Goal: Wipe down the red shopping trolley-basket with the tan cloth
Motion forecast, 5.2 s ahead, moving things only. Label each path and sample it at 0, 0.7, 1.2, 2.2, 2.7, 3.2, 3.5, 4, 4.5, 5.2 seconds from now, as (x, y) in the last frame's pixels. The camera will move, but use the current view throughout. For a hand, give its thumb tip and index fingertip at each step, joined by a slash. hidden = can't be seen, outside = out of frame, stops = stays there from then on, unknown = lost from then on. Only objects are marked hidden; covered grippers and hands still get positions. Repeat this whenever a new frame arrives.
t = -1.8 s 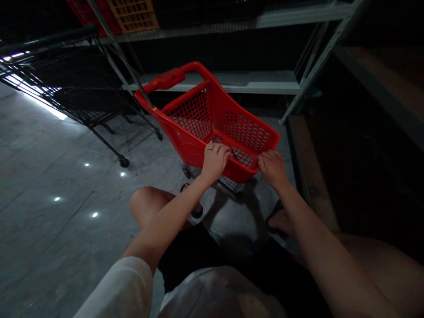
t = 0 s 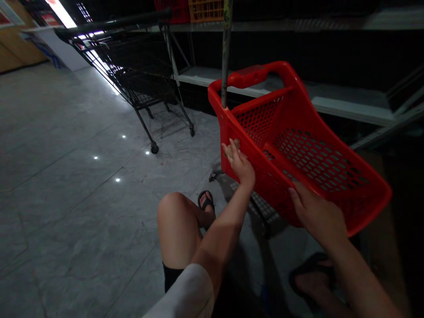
red shopping trolley: (282, 150) (288, 146) (288, 144) (288, 140) (288, 140) (292, 141) (294, 140) (299, 143) (308, 149) (338, 161)
tan cloth: (233, 148) (241, 150) (266, 159) (245, 131) (257, 152) (270, 168) (256, 118) (262, 130) (268, 131) (319, 166)
left hand: (237, 150)/(228, 138) (240, 150)/(233, 143) (267, 167)/(262, 151) (241, 134)/(238, 120) (254, 156)/(254, 141) (266, 171)/(271, 156) (252, 123)/(255, 106) (256, 134)/(265, 124) (266, 129)/(269, 128) (316, 162)/(322, 158)
right hand: (291, 188)/(290, 184) (293, 184)/(292, 180) (279, 165)/(268, 164) (281, 170)/(268, 151) (282, 168)/(273, 157) (286, 168)/(282, 167) (286, 169)/(278, 163) (299, 171)/(297, 170) (331, 197)/(317, 182) (405, 218)/(393, 211)

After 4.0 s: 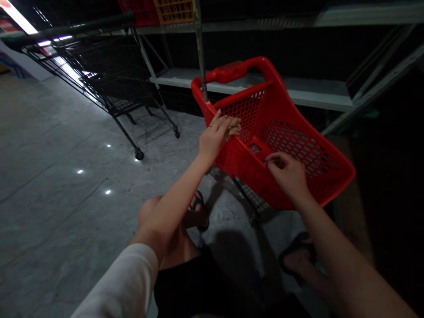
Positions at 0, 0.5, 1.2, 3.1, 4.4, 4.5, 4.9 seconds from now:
red shopping trolley: (264, 137) (273, 141) (298, 149) (290, 139) (284, 136) stops
tan cloth: (232, 127) (236, 128) (282, 156) (269, 173) (297, 185) (280, 179) (271, 174)
left hand: (227, 132)/(234, 122) (234, 126)/(238, 125) (278, 152)/(283, 148) (272, 187)/(271, 192) (292, 189)/(299, 195) (273, 183)/(278, 189) (259, 177)/(270, 186)
right hand: (267, 162)/(266, 161) (297, 182)/(286, 170) (355, 192)/(348, 187) (343, 167)/(325, 172) (348, 173)/(327, 174) (347, 172)/(326, 174) (340, 170)/(322, 174)

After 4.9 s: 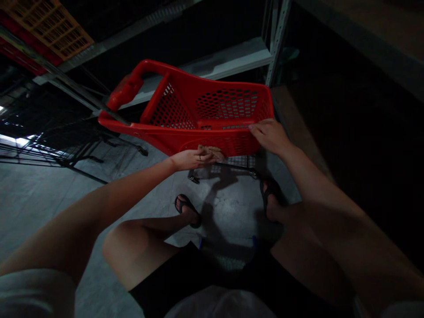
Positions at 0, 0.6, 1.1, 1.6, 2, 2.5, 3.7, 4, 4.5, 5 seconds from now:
red shopping trolley: (197, 118) (197, 118) (198, 115) (198, 117) (196, 120) (192, 115) (183, 118) (176, 119) (165, 124) (172, 117)
tan cloth: (210, 154) (254, 159) (221, 156) (217, 161) (235, 157) (196, 155) (174, 131) (200, 150) (165, 146) (173, 152)
left hand: (201, 162)/(215, 165) (248, 171)/(252, 171) (219, 165)/(224, 165) (216, 172)/(223, 170) (230, 165)/(237, 164) (192, 164)/(198, 164) (178, 140)/(183, 135) (199, 164)/(209, 157) (163, 152)/(172, 151) (172, 164)/(180, 155)
right hand: (247, 126)/(246, 134) (252, 124)/(246, 135) (254, 126)/(246, 134) (251, 135)/(242, 125) (255, 135)/(248, 132) (243, 135)/(236, 131) (236, 141)/(231, 137) (224, 148)/(221, 141) (206, 159)/(195, 151) (207, 148)/(208, 147)

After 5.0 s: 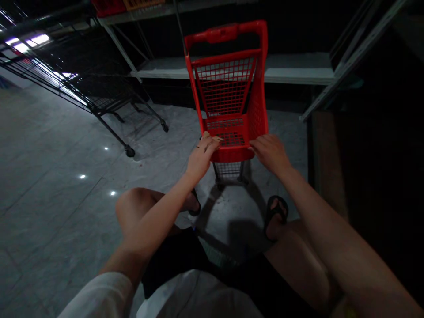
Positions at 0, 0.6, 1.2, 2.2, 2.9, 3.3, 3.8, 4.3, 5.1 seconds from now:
red shopping trolley: (229, 106) (239, 112) (256, 111) (273, 133) (282, 143) (285, 141) (282, 136) (269, 137) (265, 134)
tan cloth: (215, 140) (200, 148) (201, 137) (220, 161) (224, 149) (224, 131) (221, 133) (222, 166) (234, 181)
left hand: (211, 150)/(220, 145) (198, 158)/(207, 152) (196, 149)/(207, 140) (221, 162)/(215, 153) (227, 147)/(226, 140) (227, 128)/(228, 122) (223, 132)/(221, 128) (222, 160)/(221, 157) (229, 173)/(227, 166)
right hand: (248, 148)/(247, 147) (215, 166)/(221, 168) (238, 155)/(241, 152) (261, 165)/(272, 175) (270, 161)/(280, 175) (265, 161)/(275, 174) (258, 161)/(267, 173) (255, 168)/(257, 175) (256, 160)/(260, 168)

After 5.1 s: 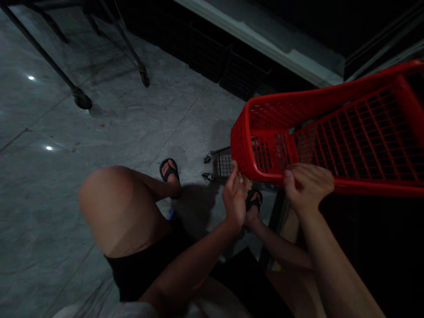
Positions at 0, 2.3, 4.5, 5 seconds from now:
red shopping trolley: (308, 141) (309, 155) (285, 142) (290, 119)
tan cloth: (244, 183) (313, 209) (305, 168) (310, 135)
left hand: (240, 172)/(236, 162) (306, 195)/(293, 178) (247, 221)/(240, 218) (281, 180)/(259, 179)
right hand: (285, 170)/(281, 177) (317, 211)/(318, 192) (318, 160)/(343, 141) (317, 130)/(347, 111)

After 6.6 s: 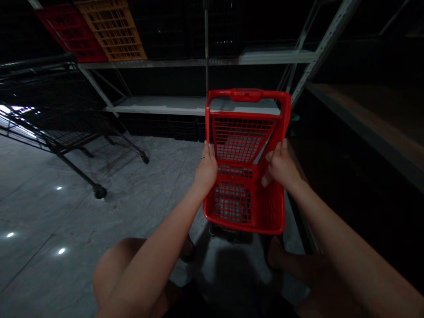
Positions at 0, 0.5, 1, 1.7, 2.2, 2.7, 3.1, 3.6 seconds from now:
red shopping trolley: (242, 166) (244, 166) (245, 167) (240, 167) (231, 162) (237, 161) (235, 159) (239, 159)
tan cloth: (268, 168) (268, 170) (271, 156) (266, 160) (253, 175) (241, 190) (238, 182) (236, 197)
left hand: (208, 163)/(211, 144) (209, 164)/(213, 145) (211, 168)/(214, 149) (252, 249)/(232, 250) (224, 227)/(210, 237) (251, 176)/(246, 166) (244, 180)/(242, 170) (251, 180)/(247, 164)
right hand: (266, 163)/(276, 142) (265, 169)/(273, 145) (275, 150)/(272, 139) (274, 152)/(284, 140) unknown

